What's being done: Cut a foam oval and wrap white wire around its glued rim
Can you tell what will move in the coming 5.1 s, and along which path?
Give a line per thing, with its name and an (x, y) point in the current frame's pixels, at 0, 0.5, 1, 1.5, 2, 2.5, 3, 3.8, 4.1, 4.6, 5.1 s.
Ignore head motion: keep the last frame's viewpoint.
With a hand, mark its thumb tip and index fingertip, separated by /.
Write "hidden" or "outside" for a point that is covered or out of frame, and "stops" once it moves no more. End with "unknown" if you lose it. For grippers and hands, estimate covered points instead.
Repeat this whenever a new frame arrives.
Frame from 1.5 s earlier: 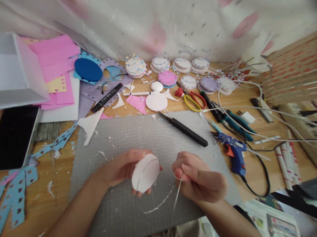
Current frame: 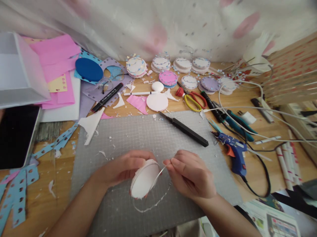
white foam oval: (145, 179) (144, 166) (133, 146) (137, 145) (141, 153) (144, 156) (143, 154) (145, 171) (144, 171) (140, 167) (144, 173)
thin white wire: (161, 173) (159, 170) (153, 167) (156, 153) (160, 167) (162, 173) (163, 171) (162, 167) (161, 164) (153, 152) (160, 166)
left hand: (147, 161)/(159, 171) (136, 154)/(157, 153) (117, 148)/(144, 122) (125, 152)/(137, 126) (128, 161)/(143, 134) (133, 164)/(144, 138) (129, 162)/(145, 136) (126, 197)/(154, 141) (124, 195)/(153, 142) (117, 185)/(147, 139) (125, 202)/(153, 143)

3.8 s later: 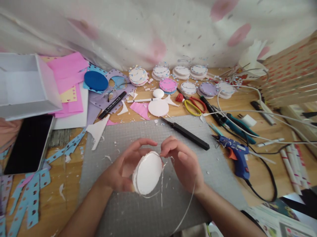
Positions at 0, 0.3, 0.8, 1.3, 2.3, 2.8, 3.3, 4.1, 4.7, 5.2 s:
white foam oval: (148, 173) (147, 173) (144, 169) (147, 174) (147, 173) (146, 174) (137, 170) (140, 147) (141, 145) (146, 156)
thin white wire: (163, 169) (163, 166) (155, 155) (161, 168) (163, 167) (163, 171) (155, 174) (155, 168) (157, 150) (163, 165)
left hand: (132, 195)/(156, 145) (130, 193)/(155, 146) (124, 184)/(150, 143) (132, 199)/(155, 147) (131, 196)/(154, 152) (129, 193)/(154, 154) (120, 159)/(153, 157) (125, 146)/(146, 131) (132, 147)/(142, 133) (136, 163)/(150, 142)
right hand: (178, 153)/(164, 158) (179, 154)/(162, 158) (167, 155)/(158, 156) (158, 163)/(164, 159) (160, 163)/(161, 163) (159, 162)/(163, 164) (164, 164)/(159, 158) (177, 159)/(186, 156) (165, 163)/(163, 159) (163, 173)/(150, 177)

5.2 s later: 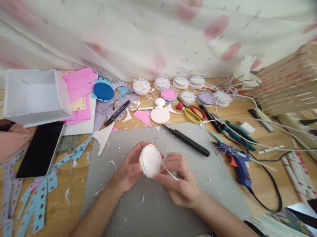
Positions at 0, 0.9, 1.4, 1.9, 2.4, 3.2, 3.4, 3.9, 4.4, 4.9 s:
white foam oval: (151, 161) (153, 164) (150, 165) (151, 167) (141, 160) (155, 154) (154, 152) (153, 162) (153, 160) (155, 162)
thin white wire: (166, 169) (162, 181) (162, 176) (162, 190) (156, 186) (155, 144) (154, 143) (139, 158) (139, 157) (139, 162)
left hand: (142, 166)/(154, 148) (143, 166)/(157, 150) (139, 163)/(155, 151) (139, 166)/(154, 153) (127, 154)/(152, 149) (146, 146)/(157, 148) (147, 147)/(156, 148) (153, 157)/(149, 157) (153, 156)/(148, 155) (153, 156)/(150, 158)
right hand: (166, 177)/(154, 179) (166, 179)/(155, 184) (165, 178)/(155, 186) (172, 182)/(157, 186) (175, 179)/(158, 177) (159, 153)/(160, 153) (158, 151)/(160, 151) (157, 160)/(159, 156) (160, 162)/(160, 150) (159, 164)/(161, 150)

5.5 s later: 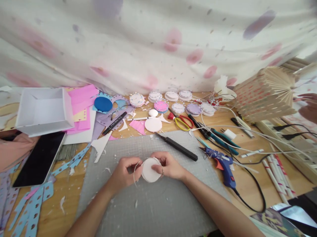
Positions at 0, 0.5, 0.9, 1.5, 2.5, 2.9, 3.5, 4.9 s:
thin white wire: (135, 168) (136, 168) (135, 168) (139, 158) (138, 157) (138, 158) (163, 161) (162, 163)
left hand: (143, 168)/(139, 176) (143, 169)/(141, 175) (142, 169)/(141, 175) (153, 181)/(148, 154) (152, 177)/(150, 156) (152, 174)/(147, 147) (152, 177)/(152, 154) (152, 181)/(152, 152)
right hand: (150, 169)/(151, 167) (151, 169)/(152, 166) (152, 167)/(153, 167) (152, 162)/(150, 162) (152, 162)/(150, 163) (152, 161)/(148, 161) (153, 155)/(151, 163) (153, 156)/(151, 167)

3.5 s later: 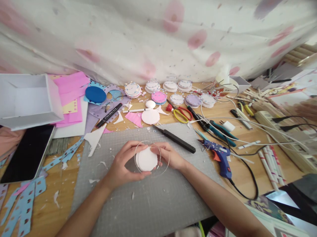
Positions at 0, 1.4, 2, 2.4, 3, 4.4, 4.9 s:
white foam oval: (146, 159) (144, 162) (144, 165) (144, 165) (139, 164) (148, 173) (138, 167)
thin white wire: (159, 154) (158, 156) (155, 159) (156, 159) (155, 160) (158, 171) (155, 164)
left hand: (148, 170)/(149, 148) (149, 174)/(148, 145) (147, 176)/(148, 151) (149, 176)/(149, 151) (144, 190)/(146, 149) (156, 186)/(157, 160) (135, 193)/(149, 152)
right hand: (150, 148)/(147, 156) (149, 149)/(147, 160) (149, 155)/(150, 164) (150, 156)/(147, 160) (150, 154)/(149, 165) (148, 170)/(145, 164) (156, 155)/(146, 161)

